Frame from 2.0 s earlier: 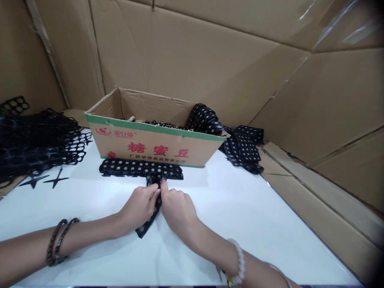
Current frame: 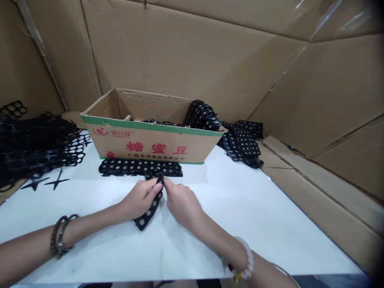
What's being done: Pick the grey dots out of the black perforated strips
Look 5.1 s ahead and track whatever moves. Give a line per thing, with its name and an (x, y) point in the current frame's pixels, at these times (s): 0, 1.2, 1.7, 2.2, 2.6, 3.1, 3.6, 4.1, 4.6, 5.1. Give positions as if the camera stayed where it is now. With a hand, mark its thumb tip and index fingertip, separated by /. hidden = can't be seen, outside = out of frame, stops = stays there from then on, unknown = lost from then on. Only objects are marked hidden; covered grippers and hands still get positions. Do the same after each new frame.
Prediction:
black strip with grey dots: (157, 197) (159, 193) (157, 195) (159, 192) (156, 191) (157, 188) (156, 187) (163, 181) (160, 187) (155, 180)
small thin metal blade: hidden hidden hidden hidden (169, 184) (171, 181) (174, 178) (176, 176) (166, 180) (167, 180)
left hand: (161, 183)/(155, 194) (160, 182)/(161, 190) (157, 187)/(152, 198) (165, 185)/(158, 192) (163, 183)/(157, 192) (162, 189)/(151, 200) (161, 186)/(153, 197) (160, 181)/(155, 191) (160, 180)/(158, 192) (160, 192)/(152, 201)
right hand: (171, 188)/(164, 182) (175, 191)/(162, 175) (172, 199)/(161, 176) (175, 177)/(168, 172) (171, 185)/(166, 179) (173, 199)/(166, 184) (172, 196)/(166, 177) (183, 175)/(177, 176) (168, 185)/(163, 174) (173, 196)/(165, 184)

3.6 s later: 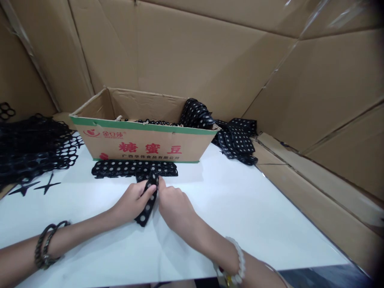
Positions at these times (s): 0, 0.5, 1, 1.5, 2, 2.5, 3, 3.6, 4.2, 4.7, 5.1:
black strip with grey dots: (151, 188) (157, 181) (154, 187) (149, 180) (153, 187) (155, 184) stops
small thin metal blade: (168, 178) (170, 176) (160, 181) (161, 181) (161, 180) (164, 181) hidden hidden (163, 181) (164, 184) (162, 186)
left hand: (155, 186)/(147, 198) (154, 182)/(149, 192) (154, 181)/(152, 192) (154, 192)/(146, 202) (154, 182)/(147, 194) (159, 185)/(159, 189) (156, 185)/(155, 191) (156, 189)/(149, 200) (157, 187)/(149, 199) (154, 184)/(153, 197) (153, 185)/(152, 197)
right hand: (166, 196)/(161, 178) (178, 175)/(172, 175) (161, 185)/(157, 174) (168, 196)/(159, 184) (165, 180)/(160, 183) (170, 185)/(168, 189) (177, 194)/(166, 192) (170, 196)/(163, 187) (168, 187)/(164, 190) (169, 187)/(169, 194) (168, 188)/(166, 192)

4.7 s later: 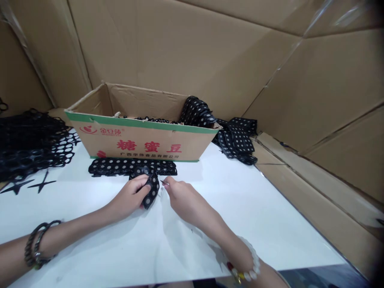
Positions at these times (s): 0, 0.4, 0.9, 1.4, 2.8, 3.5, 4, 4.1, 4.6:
small thin metal blade: (163, 182) (161, 185) (162, 181) (162, 178) (173, 180) (160, 188) hidden hidden hidden
left hand: (153, 183)/(152, 196) (151, 184)/(150, 196) (153, 196)/(154, 207) (150, 182)/(148, 196) (148, 182)/(147, 197) (148, 179)/(147, 192) (148, 182)/(140, 195) stops
right hand: (168, 186)/(168, 193) (166, 187)/(165, 191) (163, 196)/(156, 186) (167, 181)/(158, 180) (171, 178)/(166, 183) (163, 186)/(159, 183) (165, 197)/(157, 177) (163, 195)/(154, 172) (163, 192)/(154, 173)

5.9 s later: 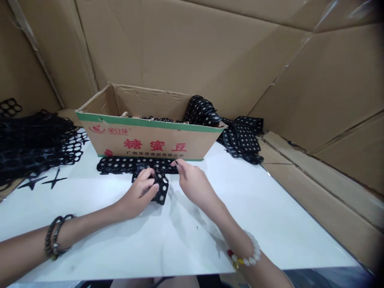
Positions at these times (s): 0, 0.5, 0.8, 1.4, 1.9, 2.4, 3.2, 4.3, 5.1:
black strip with grey dots: (157, 182) (152, 176) (153, 175) (147, 172) (154, 175) stops
small thin metal blade: (175, 166) (166, 182) (163, 184) (168, 177) (171, 171) (163, 186) (164, 188) hidden (171, 183)
left hand: (158, 182)/(151, 194) (163, 183)/(164, 184) (160, 181)/(155, 190) (156, 185)/(152, 198) (156, 178)/(147, 192) (157, 177)/(151, 188) (160, 181)/(156, 192) stops
right hand: (179, 169)/(171, 167) (174, 186)/(170, 188) (175, 189)/(169, 188) (169, 196)/(159, 176) (177, 180)/(170, 173) (171, 192)/(165, 175) (177, 197)/(165, 178) (175, 189)/(166, 186) (176, 186)/(171, 180)

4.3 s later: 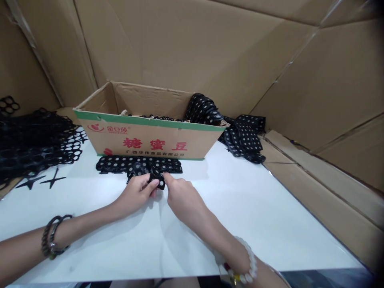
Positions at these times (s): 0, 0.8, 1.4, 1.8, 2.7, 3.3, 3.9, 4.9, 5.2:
black strip with grey dots: (151, 175) (153, 177) (155, 184) (155, 188) (156, 191) (158, 190) (158, 190) (151, 196) (155, 192)
small thin metal blade: hidden (171, 182) (178, 222) (175, 225) (173, 213) (177, 215) (178, 217) (177, 214) (176, 213)
left hand: (159, 179)/(153, 194) (159, 177)/(155, 193) (170, 200)/(159, 217) (171, 209)/(161, 222) (169, 208)/(160, 222) (170, 208)/(161, 221) (171, 209)/(165, 222) (164, 219)/(163, 226) (169, 211)/(158, 224)
right hand: (176, 189)/(166, 186) (177, 186)/(171, 180) (182, 227)/(178, 234) (179, 229)/(175, 235) (179, 226)/(173, 209) (179, 218)/(170, 209) (180, 218)/(170, 213) (178, 225)/(170, 216) (179, 217)/(171, 214)

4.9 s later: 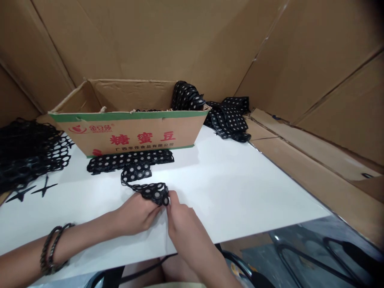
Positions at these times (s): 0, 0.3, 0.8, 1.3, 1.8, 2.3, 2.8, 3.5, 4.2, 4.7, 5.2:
black strip with grey dots: (145, 187) (147, 183) (149, 181) (148, 179) (149, 180) (147, 179) (148, 179) (149, 179) (149, 179) (148, 179) (144, 185)
left hand: (159, 205)/(159, 212) (162, 198)/(153, 211) (162, 196)/(151, 208) (162, 191)/(152, 204) (162, 191)/(149, 203) (161, 192)/(151, 205) (160, 192)/(152, 204) (161, 192)/(152, 205) (161, 192)/(150, 205) (160, 194)/(150, 207) (158, 201)/(155, 210)
right hand: (173, 208)/(165, 203) (172, 201)/(166, 200) (171, 200)/(165, 200) (172, 204)/(166, 202) (171, 203)/(171, 207) (167, 201)/(166, 190) (169, 196)/(163, 195) (170, 197)/(164, 195) (172, 201)/(168, 187) (168, 202)/(164, 185) (167, 204)/(161, 188)

